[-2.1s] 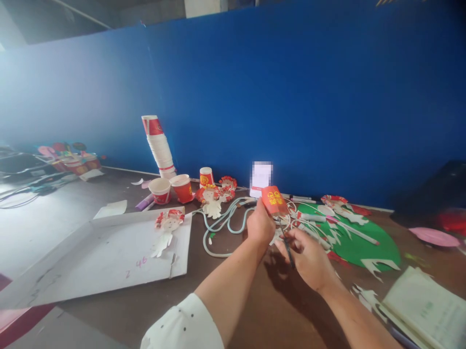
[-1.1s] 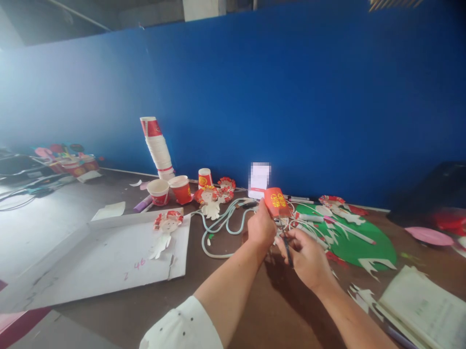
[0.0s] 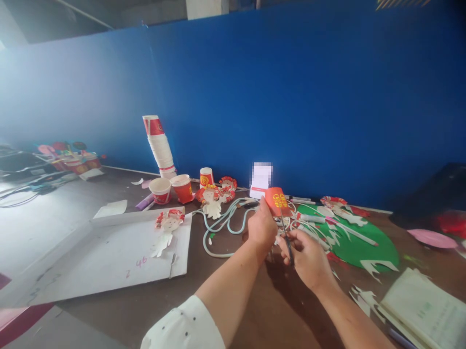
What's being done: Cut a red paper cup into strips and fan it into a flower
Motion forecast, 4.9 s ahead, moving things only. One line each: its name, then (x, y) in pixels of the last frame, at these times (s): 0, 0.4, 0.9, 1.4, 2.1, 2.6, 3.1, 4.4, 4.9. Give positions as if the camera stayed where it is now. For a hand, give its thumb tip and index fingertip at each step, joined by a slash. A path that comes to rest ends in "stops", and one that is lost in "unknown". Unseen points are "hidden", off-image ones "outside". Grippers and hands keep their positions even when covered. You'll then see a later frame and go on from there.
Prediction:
red paper cup with cut strips: (277, 203) (283, 207) (283, 206) (286, 208) (288, 208) (287, 209) (286, 209) (275, 203) (273, 202)
dark-handled scissors: (288, 242) (292, 241) (292, 240) (296, 238) (296, 235) (296, 236) (298, 235) (288, 243) (285, 244)
left hand: (267, 217)/(260, 196) (281, 222)/(270, 201) (283, 222)/(269, 201) (284, 225)/(271, 199) (283, 223)/(273, 199) (282, 223)/(270, 200) (281, 223)/(271, 201) (267, 215)/(262, 199) (265, 216)/(260, 199)
right hand: (276, 238)/(280, 240) (281, 236)/(286, 239) (281, 236)/(284, 234) (284, 234)/(289, 235) (285, 229)/(289, 232) (286, 231)/(289, 233) (287, 230)/(291, 234) (277, 239)/(280, 238) (275, 242)/(277, 238)

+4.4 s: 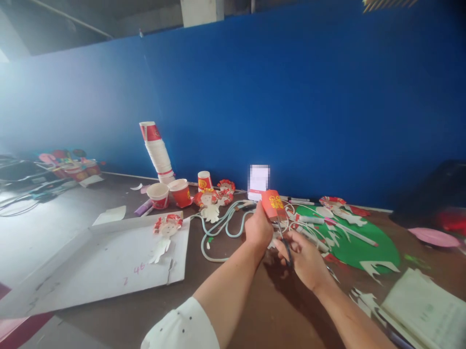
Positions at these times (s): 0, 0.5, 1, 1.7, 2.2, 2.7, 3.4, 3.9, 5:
red paper cup with cut strips: (273, 205) (271, 204) (272, 205) (274, 205) (281, 208) (280, 208) (286, 212) (283, 211) (263, 203)
dark-handled scissors: (286, 245) (283, 247) (285, 247) (287, 247) (289, 242) (289, 240) (296, 240) (295, 237) (282, 252)
left hand: (266, 217)/(261, 201) (264, 218)/(258, 202) (264, 220)/(258, 201) (264, 220)/(258, 200) (276, 223)/(266, 203) (273, 223)/(266, 202) (280, 225)/(271, 203) (280, 224)/(270, 201) (256, 214)/(252, 200)
right hand: (275, 242)/(278, 240) (273, 245)/(275, 240) (274, 244)/(277, 239) (276, 243)/(279, 241) (277, 238)/(282, 239) (279, 238)/(284, 241) (285, 234)/(290, 238) (284, 232)/(288, 235) (273, 249)/(275, 249)

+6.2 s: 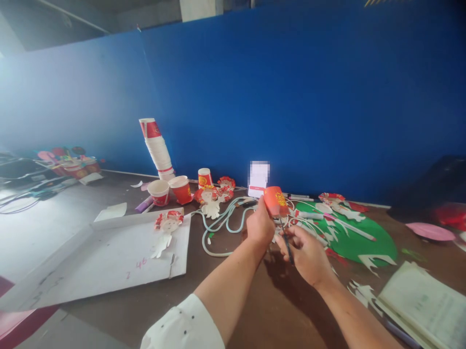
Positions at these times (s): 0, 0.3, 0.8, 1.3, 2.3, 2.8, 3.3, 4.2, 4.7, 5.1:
red paper cup with cut strips: (275, 201) (274, 201) (274, 201) (274, 201) (274, 201) (284, 206) (283, 206) (286, 207) (283, 206) (270, 200)
dark-handled scissors: (286, 240) (287, 241) (286, 242) (287, 241) (287, 241) (293, 234) (294, 234) (298, 234) (297, 234) (284, 241)
left hand: (267, 214)/(260, 195) (267, 215)/(260, 196) (267, 214)/(260, 195) (268, 214)/(260, 195) (265, 216)/(260, 194) (282, 221)/(270, 198) (279, 220)/(268, 196) (284, 221)/(271, 197) (279, 218)/(270, 197) (263, 213)/(257, 195)
right hand: (275, 240)/(279, 236) (275, 240)/(279, 236) (275, 240)/(279, 236) (276, 238)/(279, 237) (275, 237)/(281, 237) (281, 231)/(287, 232) (282, 231)/(288, 232) (285, 230)/(291, 231) (284, 229)/(290, 229) (274, 240)/(277, 235)

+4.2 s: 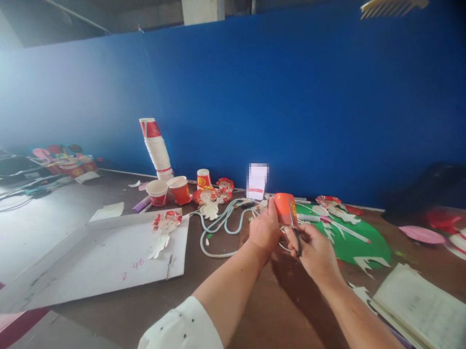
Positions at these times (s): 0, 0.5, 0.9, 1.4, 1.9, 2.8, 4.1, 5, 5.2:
red paper cup with cut strips: (284, 208) (281, 207) (269, 202) (268, 202) (273, 203) (280, 206) (279, 206) (286, 209) (287, 208)
dark-handled scissors: (296, 236) (295, 235) (282, 243) (281, 245) (285, 242) (290, 235) (290, 236) (294, 235) (295, 236)
left hand: (282, 223)/(270, 198) (277, 219)/(268, 198) (262, 214)/(256, 196) (260, 214)/(255, 196) (264, 216)/(258, 195) (273, 219)/(266, 197) (274, 220)/(266, 197) (280, 222)/(271, 199) (285, 222)/(273, 200)
right hand: (283, 231)/(289, 232) (283, 230)/(288, 230) (273, 241)/(275, 236) (272, 244)/(275, 240) (274, 240)/(277, 236) (277, 235)/(283, 235) (278, 232)/(285, 234) (283, 227)/(287, 232) (284, 228)/(288, 231)

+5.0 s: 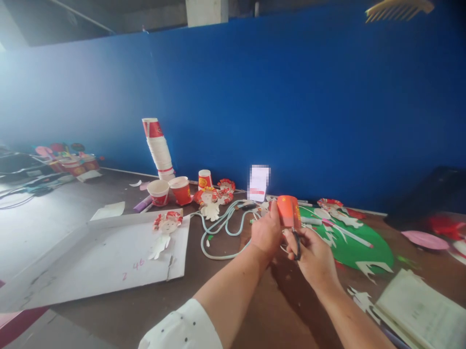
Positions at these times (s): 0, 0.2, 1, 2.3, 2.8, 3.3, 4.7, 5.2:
red paper cup with cut strips: (288, 211) (288, 211) (273, 205) (275, 205) (281, 208) (283, 209) (279, 208) (270, 203)
dark-handled scissors: (296, 238) (297, 239) (286, 246) (286, 245) (288, 242) (291, 241) (292, 243) (283, 249)
left hand: (282, 224)/(273, 201) (286, 224)/(275, 202) (263, 218)/(258, 197) (267, 218)/(261, 197) (276, 222)/(266, 199) (280, 222)/(269, 200) (272, 220)/(266, 200) (262, 216)/(257, 197)
right hand: (285, 230)/(289, 234) (286, 231)/(289, 234) (275, 245)/(278, 241) (277, 243)/(281, 243) (278, 239)/(283, 240) (281, 237)/(285, 240) (279, 238)/(281, 234) (273, 246)/(276, 244)

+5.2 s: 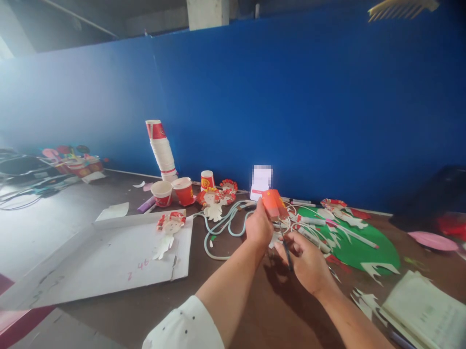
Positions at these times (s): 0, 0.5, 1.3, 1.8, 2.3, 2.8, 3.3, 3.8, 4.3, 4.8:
red paper cup with cut strips: (273, 204) (277, 204) (278, 205) (286, 209) (285, 210) (289, 212) (289, 212) (280, 206) stops
dark-handled scissors: (286, 249) (288, 247) (286, 247) (293, 241) (293, 241) (298, 241) (302, 239) (296, 244) (289, 249) (289, 247)
left hand: (265, 216)/(260, 198) (268, 220)/(262, 197) (270, 219)/(264, 198) (278, 223)/(271, 200) (277, 223)/(270, 199) (284, 226)/(274, 201) (281, 222)/(274, 201) (270, 219)/(266, 197) stops
right hand: (277, 246)/(279, 245) (279, 244)/(281, 242) (279, 242)/(281, 241) (283, 239)/(288, 240) (282, 237)/(287, 238) (286, 234)/(290, 235) (290, 233)/(295, 238) (284, 238)/(285, 236) (279, 246)/(281, 243) (280, 244)/(283, 243)

